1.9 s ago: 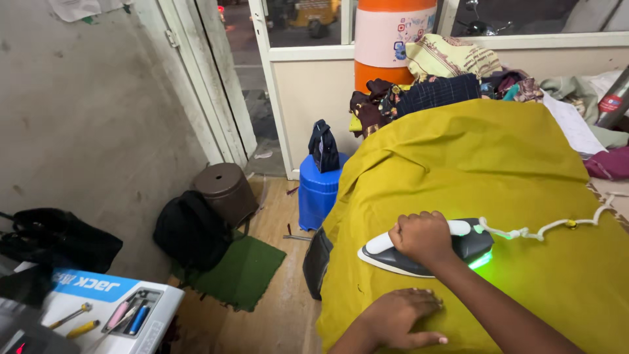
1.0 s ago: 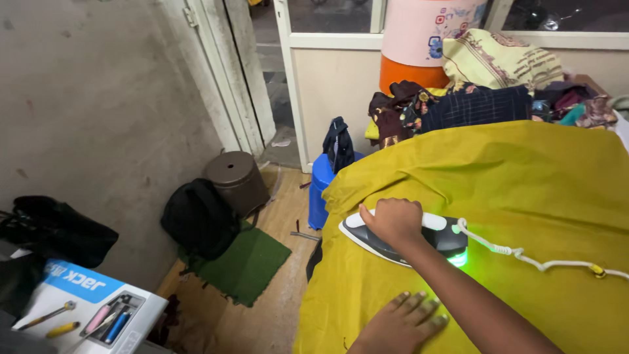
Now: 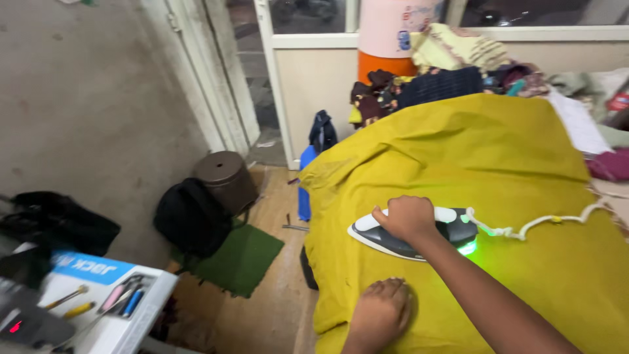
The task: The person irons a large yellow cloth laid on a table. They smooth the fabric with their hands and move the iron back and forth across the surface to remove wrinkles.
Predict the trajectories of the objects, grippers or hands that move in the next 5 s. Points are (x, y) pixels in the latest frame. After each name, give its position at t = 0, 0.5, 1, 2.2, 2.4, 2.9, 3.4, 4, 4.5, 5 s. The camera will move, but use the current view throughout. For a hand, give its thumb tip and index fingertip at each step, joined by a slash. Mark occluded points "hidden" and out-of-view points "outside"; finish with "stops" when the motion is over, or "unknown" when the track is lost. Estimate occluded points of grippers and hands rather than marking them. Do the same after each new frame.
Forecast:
white and grey electric iron: (415, 234) (472, 253) (584, 305) (597, 351) (553, 348) (541, 336) (548, 345) outside outside outside
left hand: (409, 301)/(404, 287) (428, 299)/(388, 261) (435, 305)/(395, 264) (419, 303)/(396, 266) (413, 299)/(387, 262) (406, 296)/(394, 269) (414, 301)/(395, 272) (429, 304)/(396, 270) (496, 304)/(457, 275) (500, 305)/(462, 273)
right hand: (376, 209)/(395, 216) (431, 231)/(451, 236) (538, 278)/(547, 280) (526, 317)/(553, 323) (496, 316)/(516, 322) (486, 303)/(508, 312) (500, 312)/(516, 318) (579, 324)/(592, 332) outside outside

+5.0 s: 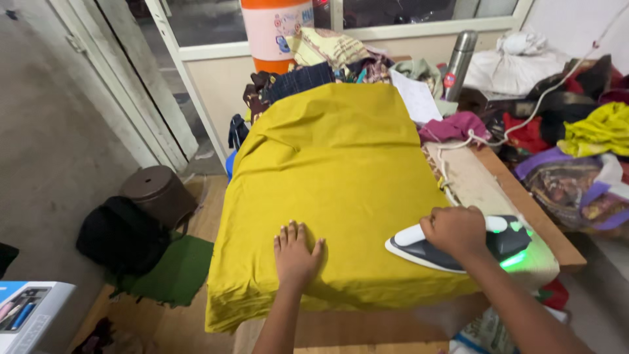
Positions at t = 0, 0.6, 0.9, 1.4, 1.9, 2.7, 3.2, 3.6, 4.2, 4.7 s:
white and grey electric iron: (459, 244) (460, 246) (465, 241) (445, 210) (434, 194) (429, 194) (425, 216) (431, 239) (434, 257) (434, 255)
left hand: (321, 241)/(298, 222) (318, 237)/(297, 220) (317, 232)/(302, 215) (346, 187)/(336, 170) (359, 172)/(364, 160) (361, 181)/(361, 163) (345, 200)/(339, 178) (333, 229)/(326, 205) (319, 241)/(312, 217) (322, 239)/(315, 215)
right hand: (429, 216)/(440, 225) (430, 256)/(436, 233) (428, 251)/(442, 230) (412, 215)/(429, 201) (401, 194)/(422, 186) (401, 172)/(422, 181) (398, 191)/(414, 202) (399, 217)/(415, 223) (400, 240)/(418, 244) (396, 235)/(416, 239)

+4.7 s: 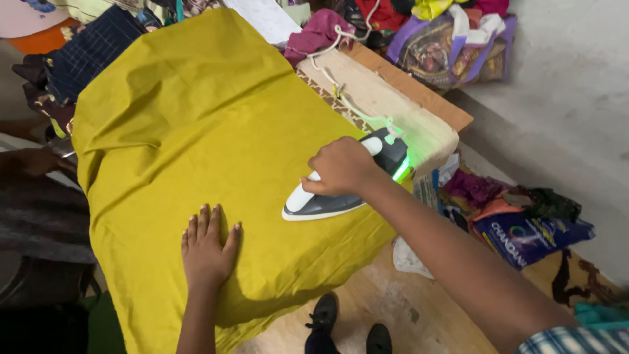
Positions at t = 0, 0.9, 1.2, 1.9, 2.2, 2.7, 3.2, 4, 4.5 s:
white and grey electric iron: (347, 180) (322, 200) (310, 214) (291, 185) (278, 187) (249, 215) (218, 254) (170, 318) (157, 322)
left hand: (237, 227)/(214, 206) (223, 213)/(217, 182) (226, 202)/(224, 171) (231, 168)/(229, 138) (228, 165)/(230, 132) (216, 171)/(222, 143) (200, 191)/(207, 161) (161, 238)/(176, 203) (151, 240)/(173, 204)
right hand: (304, 182)/(325, 174) (283, 174)/(308, 184) (272, 186)/(296, 194) (261, 163)/(281, 168) (253, 152)/(270, 168) (227, 183)/(247, 199) (198, 222)/(219, 238) (156, 271)/(180, 292) (150, 272)/(169, 292)

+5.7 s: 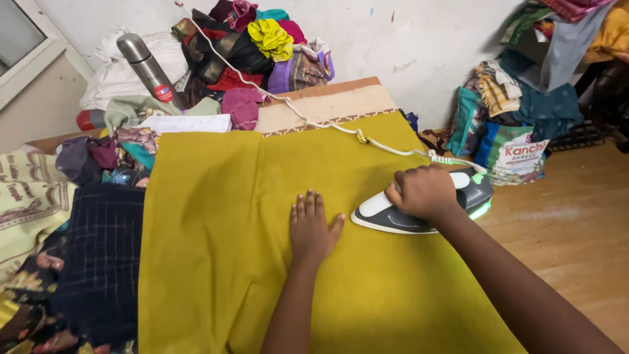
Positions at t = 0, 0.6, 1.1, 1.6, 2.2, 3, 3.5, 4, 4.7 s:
white and grey electric iron: (424, 204) (415, 153) (405, 127) (396, 116) (405, 133) (439, 206) (453, 245) (492, 287) (532, 333)
left hand: (341, 216)/(314, 193) (333, 171)/(312, 152) (333, 151)/(310, 135) (329, 142)/(308, 128) (320, 162)/(301, 148) (326, 217)/(307, 196) (333, 240)/(313, 217) (370, 297)/(343, 266) (383, 323)/(355, 289)
right hand: (391, 185)/(407, 190) (387, 139)/(400, 141) (379, 113)/(390, 117) (371, 99)/(381, 105) (381, 118)/(394, 125) (411, 189)/(423, 192) (424, 225)/(438, 227) (453, 270)/(467, 269) (501, 331)/(508, 318)

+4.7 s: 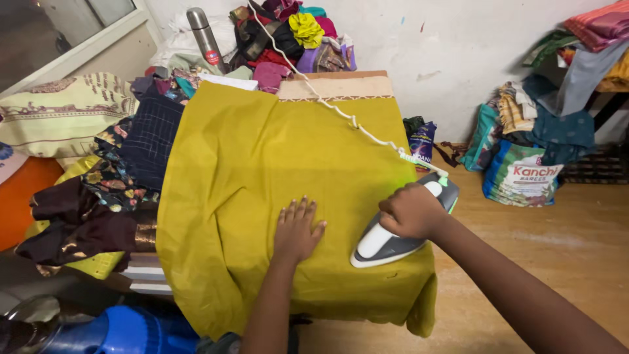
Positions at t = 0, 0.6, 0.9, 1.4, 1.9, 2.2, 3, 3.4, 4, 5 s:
white and grey electric iron: (406, 222) (383, 235) (364, 236) (363, 246) (393, 238) (409, 232) (409, 237) (389, 247) (381, 253) (414, 211)
left hand: (323, 222)/(311, 201) (312, 223)/(312, 207) (309, 222)/(309, 206) (318, 229)/(310, 208) (319, 229)/(311, 206) (319, 228)/(311, 206) (308, 222)/(311, 206) (306, 220)/(308, 206) (309, 222)/(309, 208) (316, 226)/(303, 202)
right hand: (385, 216)/(396, 214) (356, 226)/(369, 227) (339, 226)/(354, 229) (343, 240)/(352, 238) (379, 232)/(384, 223) (393, 222)/(402, 220) (374, 210)/(394, 222) (352, 223)/(375, 235) (349, 231)/(370, 242) (387, 197)/(402, 202)

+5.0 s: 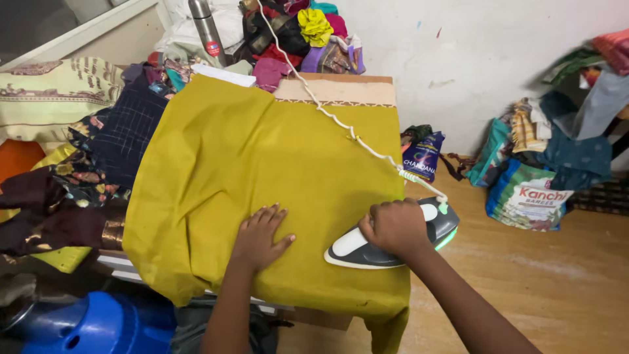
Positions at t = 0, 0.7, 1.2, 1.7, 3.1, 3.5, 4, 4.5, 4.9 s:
white and grey electric iron: (393, 237) (383, 192) (378, 155) (377, 126) (360, 125) (356, 144) (355, 165) (356, 194) (361, 212)
left hand: (291, 238)/(282, 211) (301, 201)/(287, 177) (292, 169)/(289, 152) (294, 149)/(283, 131) (296, 138)/(286, 121) (290, 146)/(281, 131) (290, 160)/(280, 145) (291, 201)/(280, 183) (295, 216)/(285, 198)
right hand: (366, 218)/(382, 225) (361, 168)/(373, 177) (359, 135)/(372, 145) (356, 105)/(369, 115) (335, 102)/(352, 115) (331, 120)/(349, 134) (328, 144)/(348, 156) (326, 179)/(345, 186) (333, 202)/(349, 204)

